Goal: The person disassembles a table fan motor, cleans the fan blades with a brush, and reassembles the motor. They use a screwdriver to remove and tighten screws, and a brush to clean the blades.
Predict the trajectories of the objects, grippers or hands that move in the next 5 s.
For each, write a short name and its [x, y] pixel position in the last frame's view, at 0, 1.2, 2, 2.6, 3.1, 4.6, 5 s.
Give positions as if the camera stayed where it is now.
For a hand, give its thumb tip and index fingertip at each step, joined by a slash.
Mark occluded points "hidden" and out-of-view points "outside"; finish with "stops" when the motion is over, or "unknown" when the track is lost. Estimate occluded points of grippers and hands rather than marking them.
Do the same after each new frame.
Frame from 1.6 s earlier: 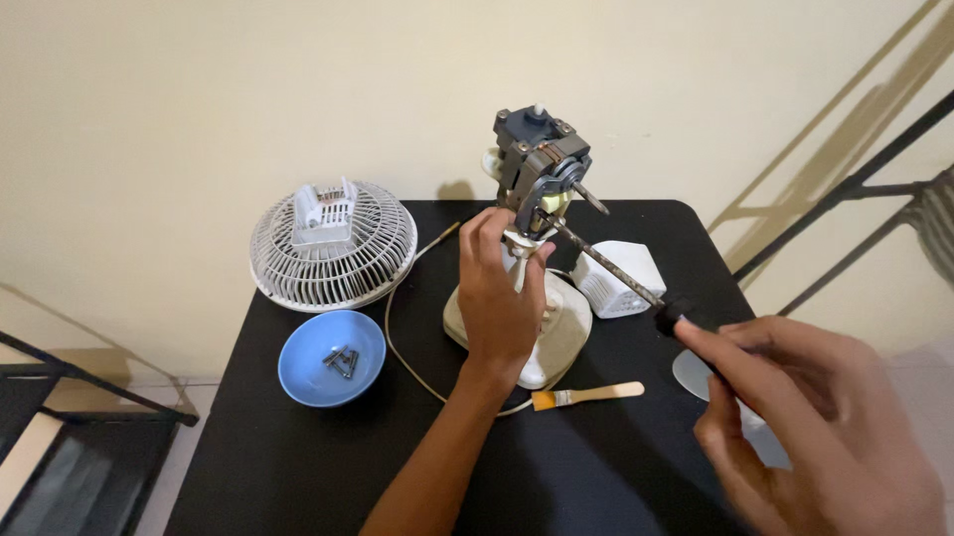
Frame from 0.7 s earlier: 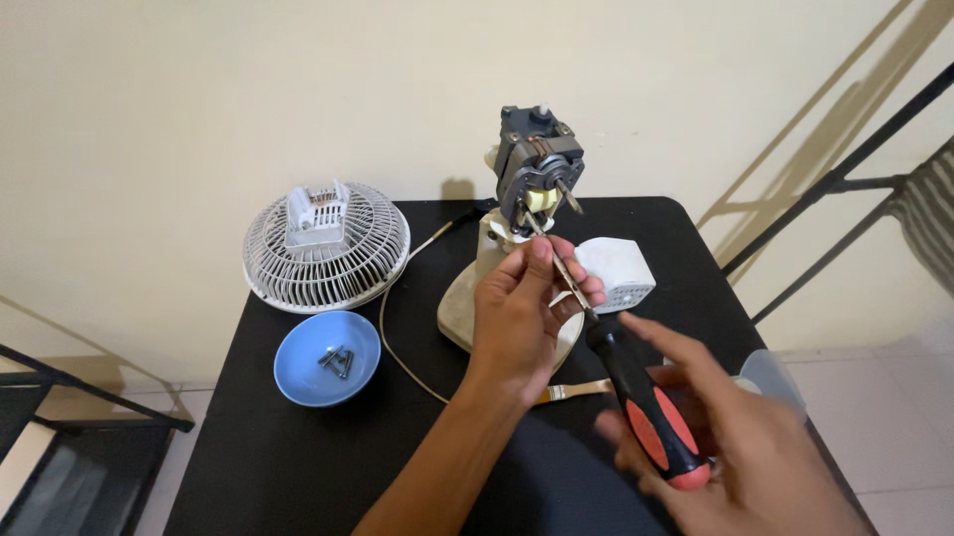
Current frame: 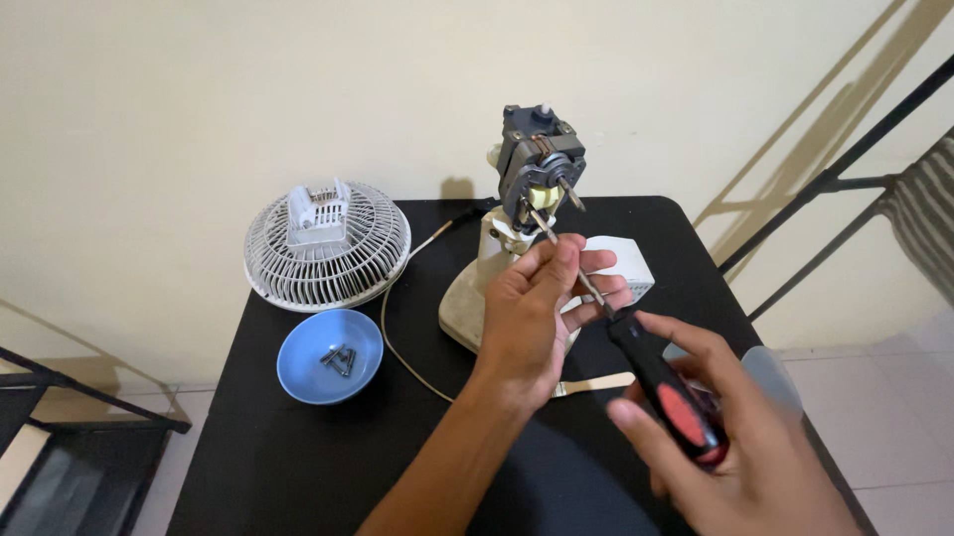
red and black screwdriver: [623, 331] [628, 326] [627, 326] [628, 335] [618, 337] [486, 413] [453, 459]
small metal screw: hidden hidden hidden hidden [532, 209] [396, 311] hidden
left hand: [563, 246]/[585, 248] [579, 253]/[599, 267] [566, 248]/[593, 251] [567, 243]/[588, 252] [530, 233]/[553, 224] [380, 297]/[389, 301] [344, 368]/[332, 363]
right hand: [638, 414]/[649, 336] [634, 385]/[663, 319] [641, 373]/[681, 319] [630, 376]/[665, 322] [630, 367]/[615, 329] [490, 442]/[493, 399] [461, 485]/[455, 440]

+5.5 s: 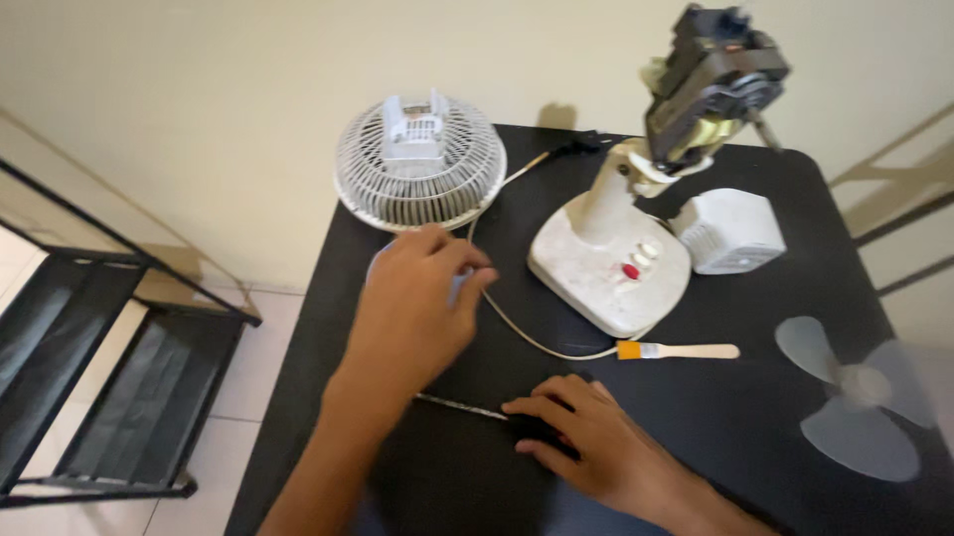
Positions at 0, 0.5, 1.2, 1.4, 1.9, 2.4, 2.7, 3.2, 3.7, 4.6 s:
red and black screwdriver: [511, 421] [554, 396] stops
left hand: [488, 276]/[478, 269] [631, 70]/[634, 40] [685, 87]/[664, 44] [685, 96]/[659, 45] [660, 74]/[656, 32] [655, 71]/[650, 29] [651, 73]/[649, 32] [663, 83]/[646, 46] [686, 106]/[646, 36] [685, 122]/[639, 37]
right hand: [525, 451]/[511, 409] [668, 125]/[814, 63] [686, 151]/[759, 55] [690, 152]/[754, 57] [696, 155]/[752, 63] [696, 158]/[751, 61] [695, 160]/[747, 61] stops

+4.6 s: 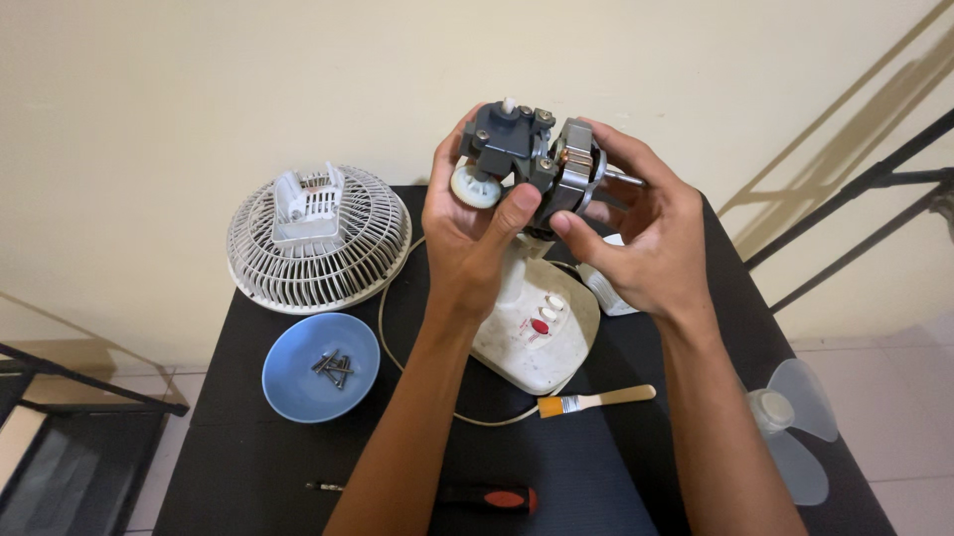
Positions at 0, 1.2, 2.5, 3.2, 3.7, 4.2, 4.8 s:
left hand: [533, 191]/[485, 109] [495, 178]/[481, 113] [537, 190]/[485, 107] [552, 203]/[503, 105] [541, 195]/[489, 112] [538, 196]/[499, 100] [508, 170]/[488, 99]

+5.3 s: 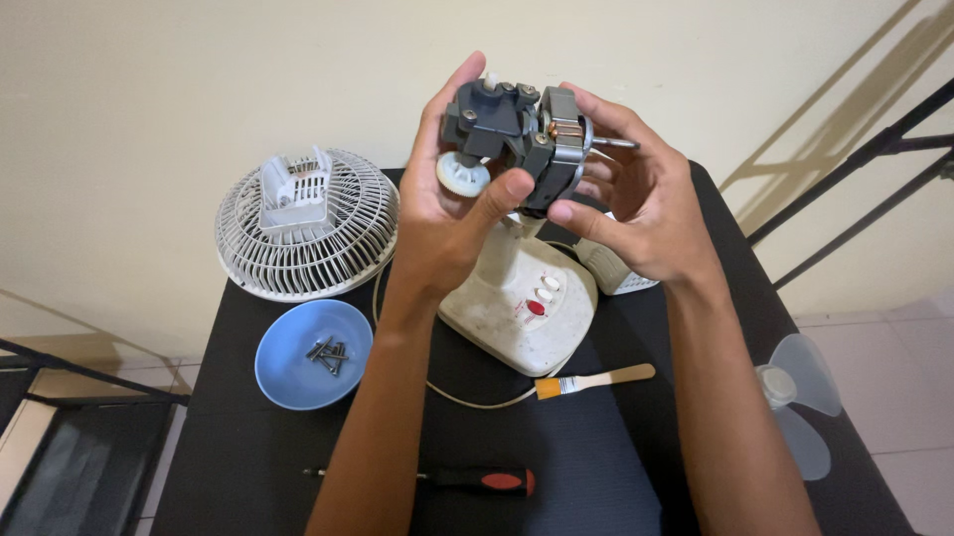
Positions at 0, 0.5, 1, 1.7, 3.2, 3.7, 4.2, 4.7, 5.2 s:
left hand: [526, 176]/[475, 72] [523, 179]/[469, 72] [513, 170]/[463, 78] [567, 206]/[520, 118] [571, 207]/[524, 113] [552, 241]/[482, 90] [553, 191]/[489, 96] [542, 187]/[485, 108] [543, 184]/[492, 104]
right hand: [553, 215]/[571, 95] [551, 215]/[569, 99] [550, 215]/[568, 98] [600, 131]/[594, 131] [605, 124]/[603, 133] [605, 129]/[608, 137] [597, 120]/[590, 133] [560, 198]/[573, 100] [548, 203]/[577, 108]

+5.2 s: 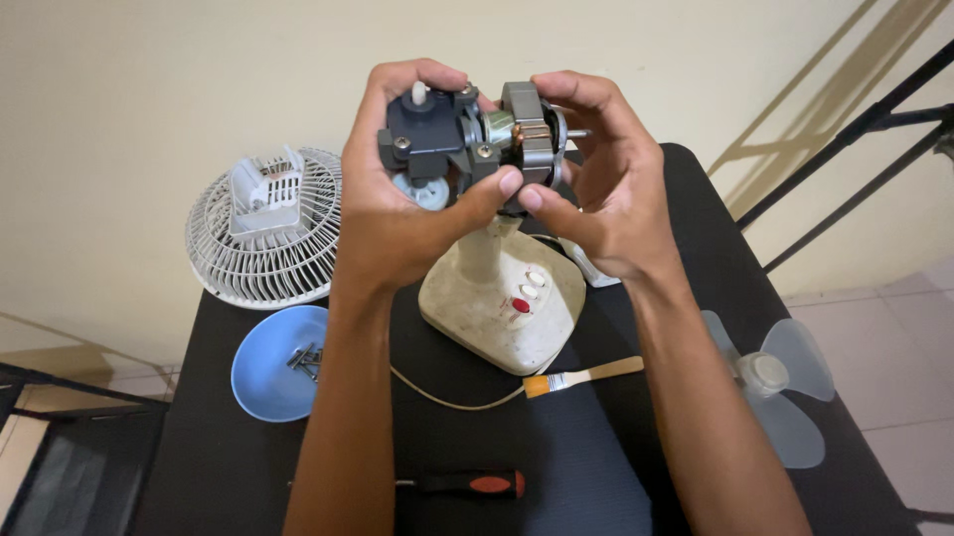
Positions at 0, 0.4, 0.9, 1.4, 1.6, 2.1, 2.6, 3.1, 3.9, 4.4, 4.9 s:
table fan motor on white stand: [480, 156] [478, 156] [480, 154] [480, 154] [480, 155] [498, 156] [467, 162] [421, 177] [422, 173] [439, 165] [464, 161]
left hand: [511, 181]/[453, 100] [509, 177]/[453, 97] [497, 169]/[449, 84] [495, 169]/[451, 80] [495, 169]/[451, 78] [514, 173]/[468, 86] [403, 123]/[432, 65] [301, 134]/[384, 70] [302, 143]/[380, 78] [348, 141]/[396, 77] [486, 227]/[424, 57]
right hand: [519, 199]/[545, 100] [515, 201]/[540, 91] [525, 196]/[542, 91] [525, 190]/[543, 89] [534, 193]/[543, 81] [518, 213]/[542, 82] [483, 220]/[514, 79] [439, 238]/[473, 104] [438, 231]/[471, 92] [456, 231]/[492, 89] [496, 230]/[518, 90]

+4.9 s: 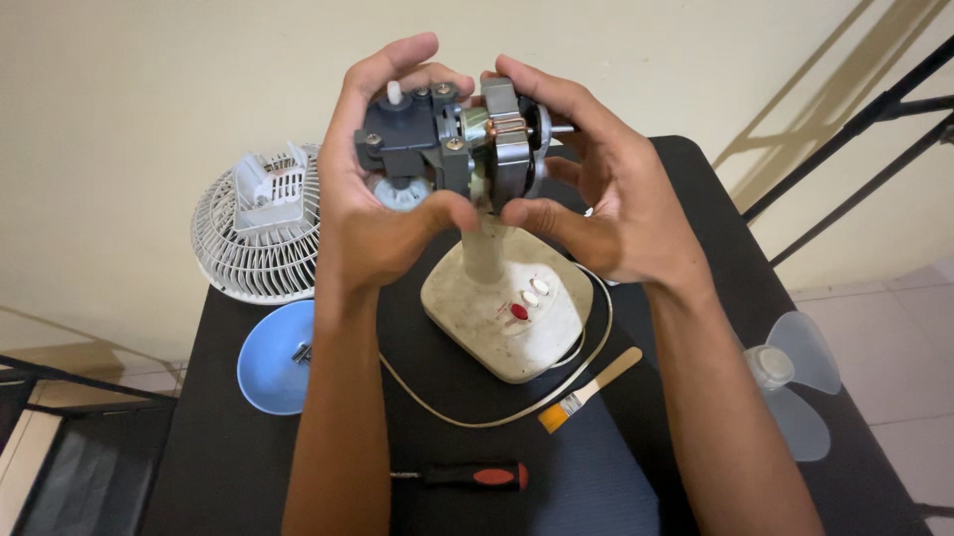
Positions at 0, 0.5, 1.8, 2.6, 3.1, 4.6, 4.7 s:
left hand: [484, 220]/[422, 50] [510, 193]/[424, 36] [502, 200]/[457, 79] [505, 204]/[457, 78] [502, 201]/[450, 75] [490, 213]/[460, 107] [488, 210]/[462, 107]
right hand: [496, 225]/[517, 83] [502, 232]/[520, 92] [514, 227]/[517, 91] [509, 226]/[520, 97] [509, 213]/[516, 73] [504, 198]/[512, 103] [498, 204]/[510, 101]

